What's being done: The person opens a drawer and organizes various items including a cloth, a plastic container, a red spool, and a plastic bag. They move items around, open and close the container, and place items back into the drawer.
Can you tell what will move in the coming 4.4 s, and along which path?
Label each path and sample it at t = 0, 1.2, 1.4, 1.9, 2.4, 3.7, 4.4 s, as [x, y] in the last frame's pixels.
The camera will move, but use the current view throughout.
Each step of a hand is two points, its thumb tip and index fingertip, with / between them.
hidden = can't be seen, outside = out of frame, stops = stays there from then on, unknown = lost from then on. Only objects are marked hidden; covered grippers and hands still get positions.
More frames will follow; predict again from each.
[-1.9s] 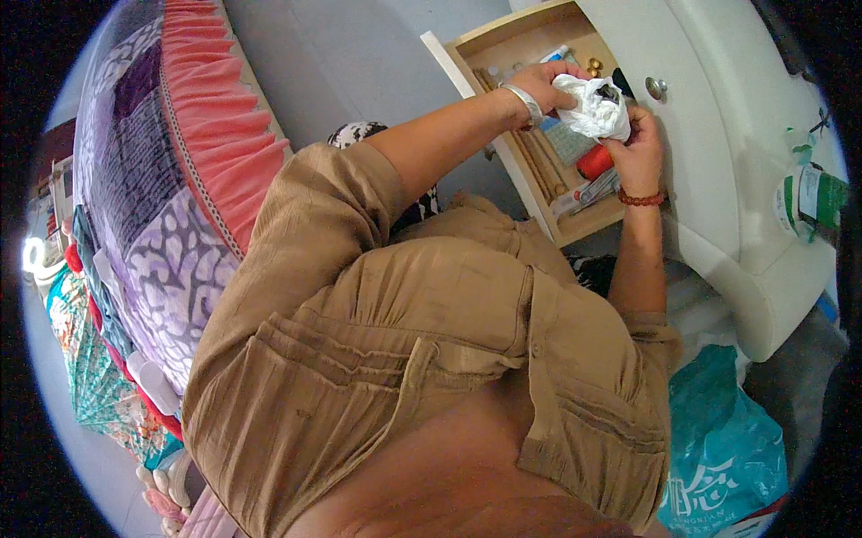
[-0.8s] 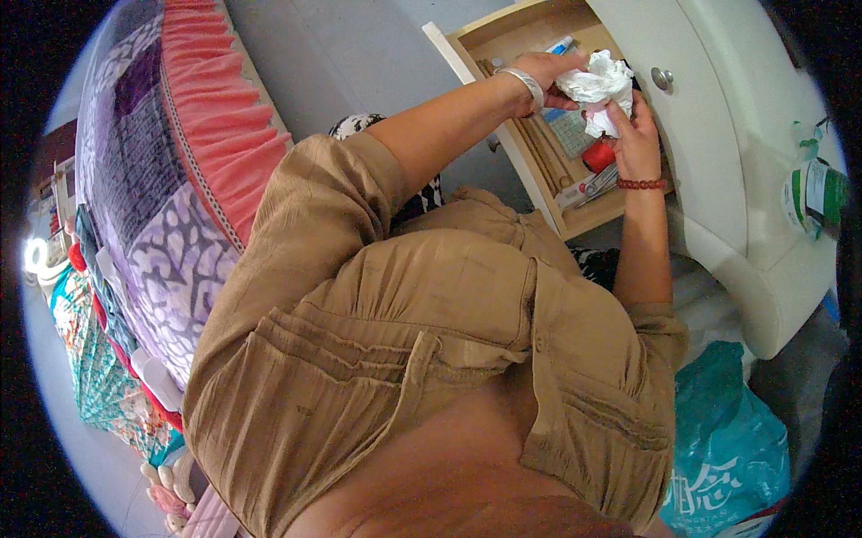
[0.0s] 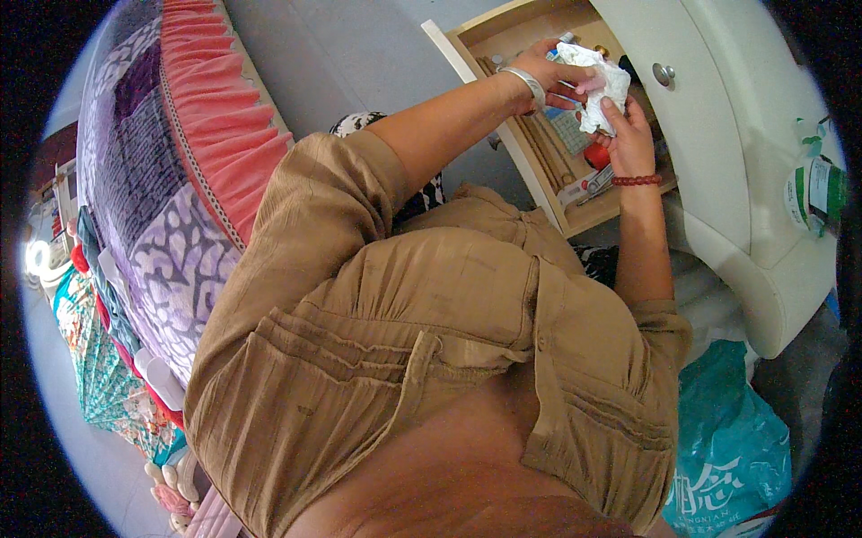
crumpled white cloth: [602, 89] [634, 105] [643, 112] [641, 103] [643, 111] stops
small round pink item: [590, 83] [535, 46] [536, 40] [535, 31] [534, 20] [528, 12] [525, 12]
clear plastic zip bag: [567, 128] [567, 128] [567, 128] [567, 128] [567, 128] [567, 128] [529, 78]
green grid sheet with blue stripe: [567, 129] [567, 129] [567, 129] [567, 129] [567, 129] [567, 129] [532, 83]
left hand: [589, 75]/[573, 54] [521, 35]/[528, 35] [524, 29]/[532, 29] [520, 16]/[528, 16] [521, 8]/[526, 4] [516, 3]/outside [513, 5]/outside
right hand: [608, 100]/[608, 90] [641, 112]/[634, 106] [656, 114]/[660, 109] [625, 106]/[646, 106] [558, 101]/[575, 79] [551, 76]/[532, 55] [538, 61]/[532, 50]

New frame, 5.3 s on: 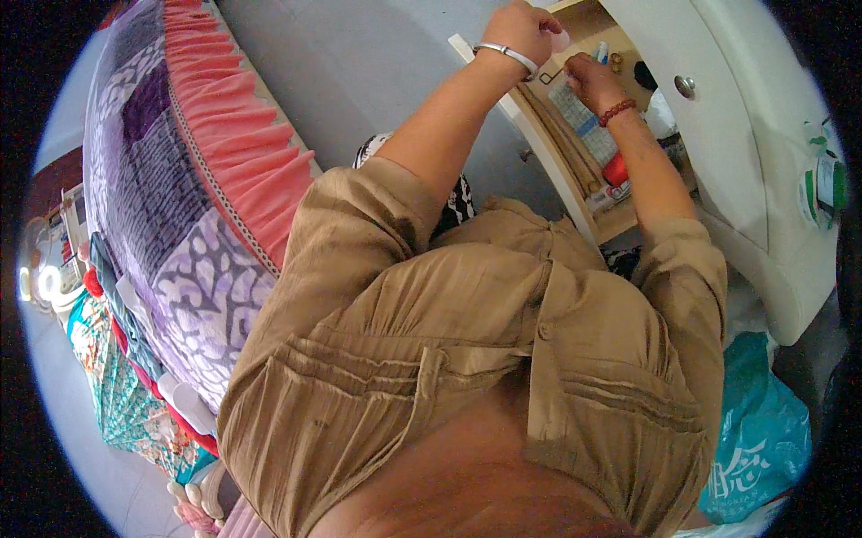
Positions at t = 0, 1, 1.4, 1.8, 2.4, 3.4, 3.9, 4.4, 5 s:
clear plastic zip bag: [579, 114] [633, 111] [652, 131] [666, 136] [664, 135] [664, 129] [659, 139] [657, 141] [657, 151]
green grid sheet with blue stripe: [582, 120] [628, 109] [648, 115] [658, 114] [656, 114] [656, 109] [654, 111] [653, 115] [652, 130]
left hand: [547, 28]/[551, 25] [600, 86]/[589, 86] [612, 128]/[606, 121] [631, 143]/[618, 135] [630, 127]/[612, 126] [627, 118]/[614, 125] [623, 119]/[615, 125] [616, 124]/[600, 122] [612, 121]/[594, 114]
right hand: [572, 74]/[568, 69] [629, 81]/[636, 78] [615, 100]/[615, 112] [623, 131]/[626, 129] [610, 139]/[616, 131] [615, 133]/[612, 126] [627, 116]/[615, 125] [621, 119]/[619, 126] [624, 122]/[623, 127]

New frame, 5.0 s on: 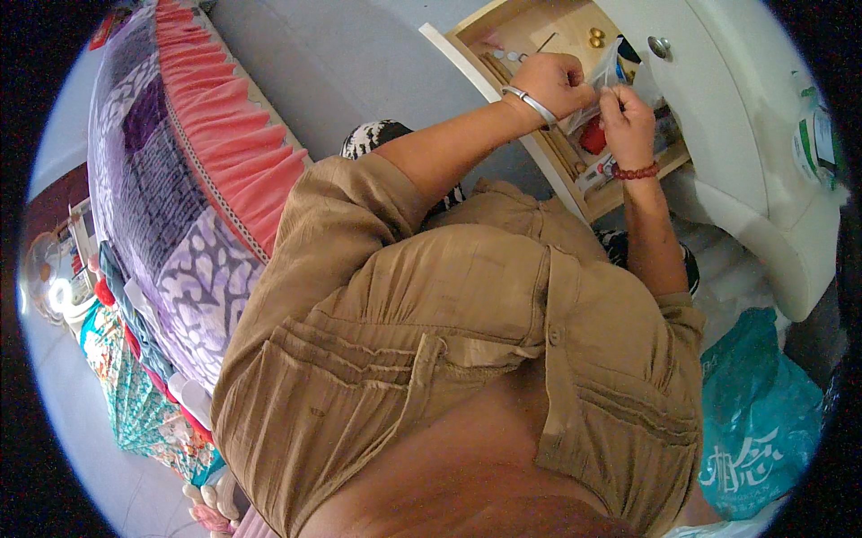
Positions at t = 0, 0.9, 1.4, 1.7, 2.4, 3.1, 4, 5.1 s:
clear plastic zip bag: [594, 87] [591, 83] [593, 73] [587, 71] [601, 75] [574, 57] [581, 69] [580, 77]
green grid sheet with blue stripe: [598, 74] [593, 78] [594, 66] [589, 66] [603, 73] [584, 59] [589, 71] [584, 82]
left hand: [589, 92]/[571, 87] [569, 75]/[571, 70] [582, 88]/[570, 72] [570, 89]/[565, 72] [566, 94]/[578, 79] [535, 33]/[541, 19] [548, 34]/[547, 20] [533, 40]/[543, 3]
right hand: [603, 92]/[603, 99] [603, 90]/[606, 107] [596, 89]/[599, 100] [581, 94]/[588, 105] [575, 101]/[577, 103] [654, 79]/[640, 62] [664, 85]/[648, 72] [683, 99]/[667, 92]

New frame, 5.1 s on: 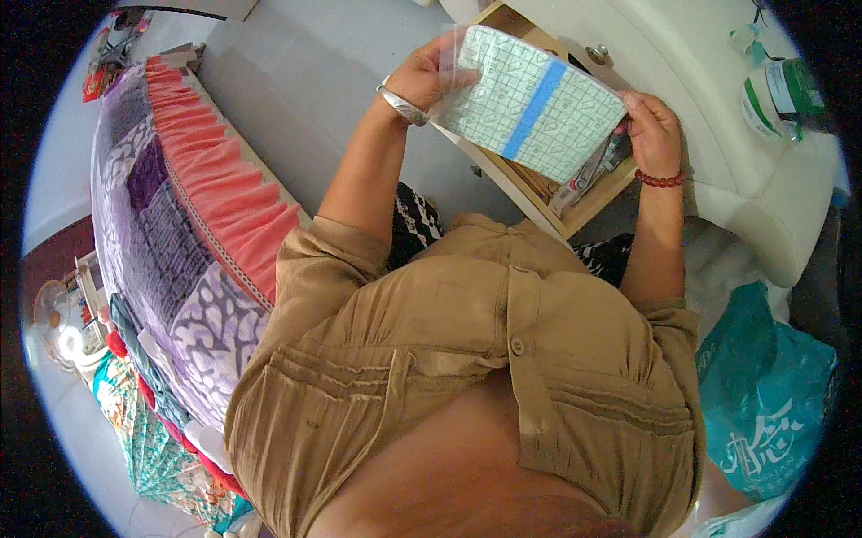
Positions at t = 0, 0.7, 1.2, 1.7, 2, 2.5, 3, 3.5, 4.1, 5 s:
clear plastic zip bag: [527, 102] [504, 93] [498, 118] [515, 137] [519, 134] [514, 139] [504, 147] [510, 158] [512, 162] [502, 123]
green grid sheet with blue stripe: [532, 106] [510, 98] [507, 122] [524, 141] [525, 135] [518, 141] [509, 153] [515, 167] [516, 176] [500, 123]
left hand: [478, 77]/[482, 39] [461, 80]/[461, 38] [469, 112]/[470, 65] [480, 122]/[478, 81] [480, 108]/[478, 79] [477, 102]/[476, 94] [481, 112]/[482, 95] [496, 124]/[499, 112] [500, 133]/[508, 117] [431, 84]/[434, 69]
right hand: [630, 98]/[614, 95] [604, 96]/[602, 92] [589, 108]/[588, 104] [584, 111]/[581, 105] [580, 113]/[577, 104] [565, 127]/[564, 116] [556, 135]/[555, 127] [542, 126]/[549, 128] [530, 135]/[532, 119] [595, 102]/[586, 107]

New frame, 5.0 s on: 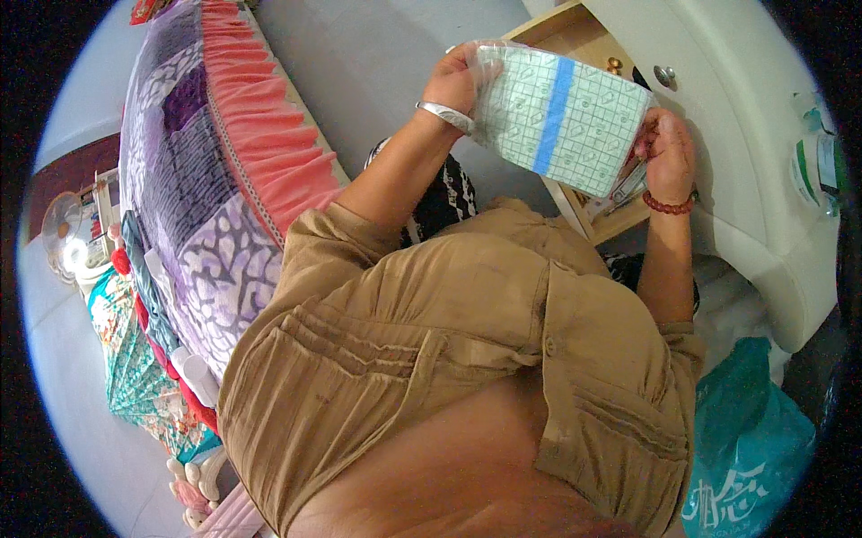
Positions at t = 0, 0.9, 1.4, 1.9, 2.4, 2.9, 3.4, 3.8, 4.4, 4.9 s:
clear plastic zip bag: [560, 117] [543, 144] [548, 142] [541, 145] [530, 149] [547, 145] [540, 141] [532, 144] [525, 101] [544, 97]
green grid sheet with blue stripe: [558, 117] [548, 145] [552, 144] [542, 145] [533, 149] [545, 147] [537, 141] [524, 142] [513, 103] [492, 104]
left hand: [498, 62]/[504, 49] [490, 93]/[495, 77] [490, 97]/[494, 80] [483, 99]/[486, 88] [481, 107]/[484, 101] [492, 106]/[496, 98] [477, 103]/[482, 89] [458, 97]/[463, 82] [441, 76]/[444, 70] [418, 73]/[423, 68]
right hand: [654, 121]/[643, 123] [639, 113]/[636, 135] [645, 112]/[640, 133] [636, 118]/[632, 128] [628, 113]/[626, 131] [645, 115]/[639, 129] [640, 109]/[634, 113] [643, 110]/[638, 124] [615, 115]/[610, 130] [647, 114]/[638, 133]

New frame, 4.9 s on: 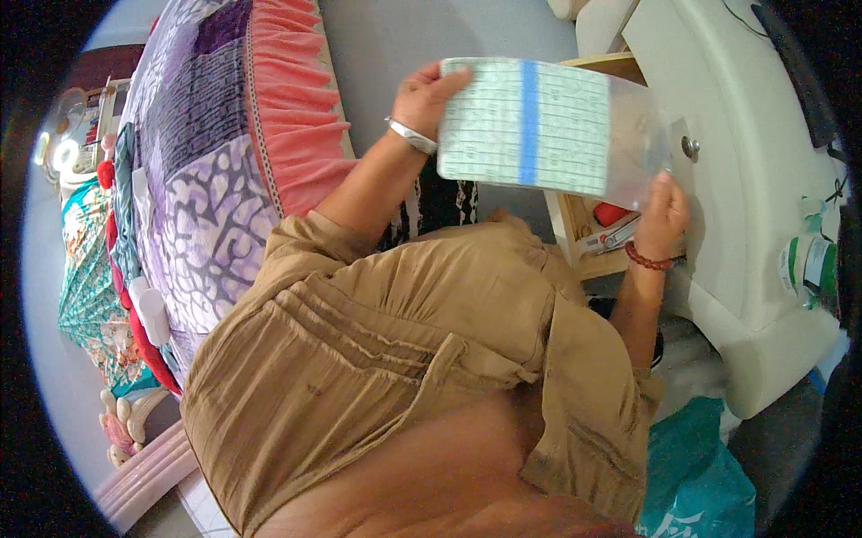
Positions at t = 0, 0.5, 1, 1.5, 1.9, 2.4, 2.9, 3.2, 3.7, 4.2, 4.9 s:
clear plastic zip bag: [572, 132] [593, 128] [620, 151] [631, 164] [692, 199] [630, 204] [631, 196] [624, 195] [620, 196] [621, 199] [614, 173]
green grid sheet with blue stripe: [525, 124] [485, 114] [518, 129] [529, 126] [437, 66] [340, 33] [166, 96] [164, 143] [164, 160] [165, 160] [171, 160]
left hand: [466, 73]/[472, 70] [430, 59]/[440, 59] [466, 74]/[479, 79] [466, 53]/[471, 70] [381, 32]/[396, 40] [286, 20]/[302, 32] [172, 138]/[154, 133] [177, 166]/[168, 171] [170, 193]/[164, 205] [147, 109]/[121, 125] [536, 182]/[592, 171]
right hand: [662, 174]/[648, 189] [661, 179]/[648, 194] [658, 191]/[640, 197] [642, 219]/[642, 208] [729, 275]/[748, 269] [667, 218]/[683, 207] [670, 205]/[683, 186] [652, 204]/[671, 186] [645, 204]/[660, 181] [645, 200]/[652, 189] [693, 190]/[674, 170]

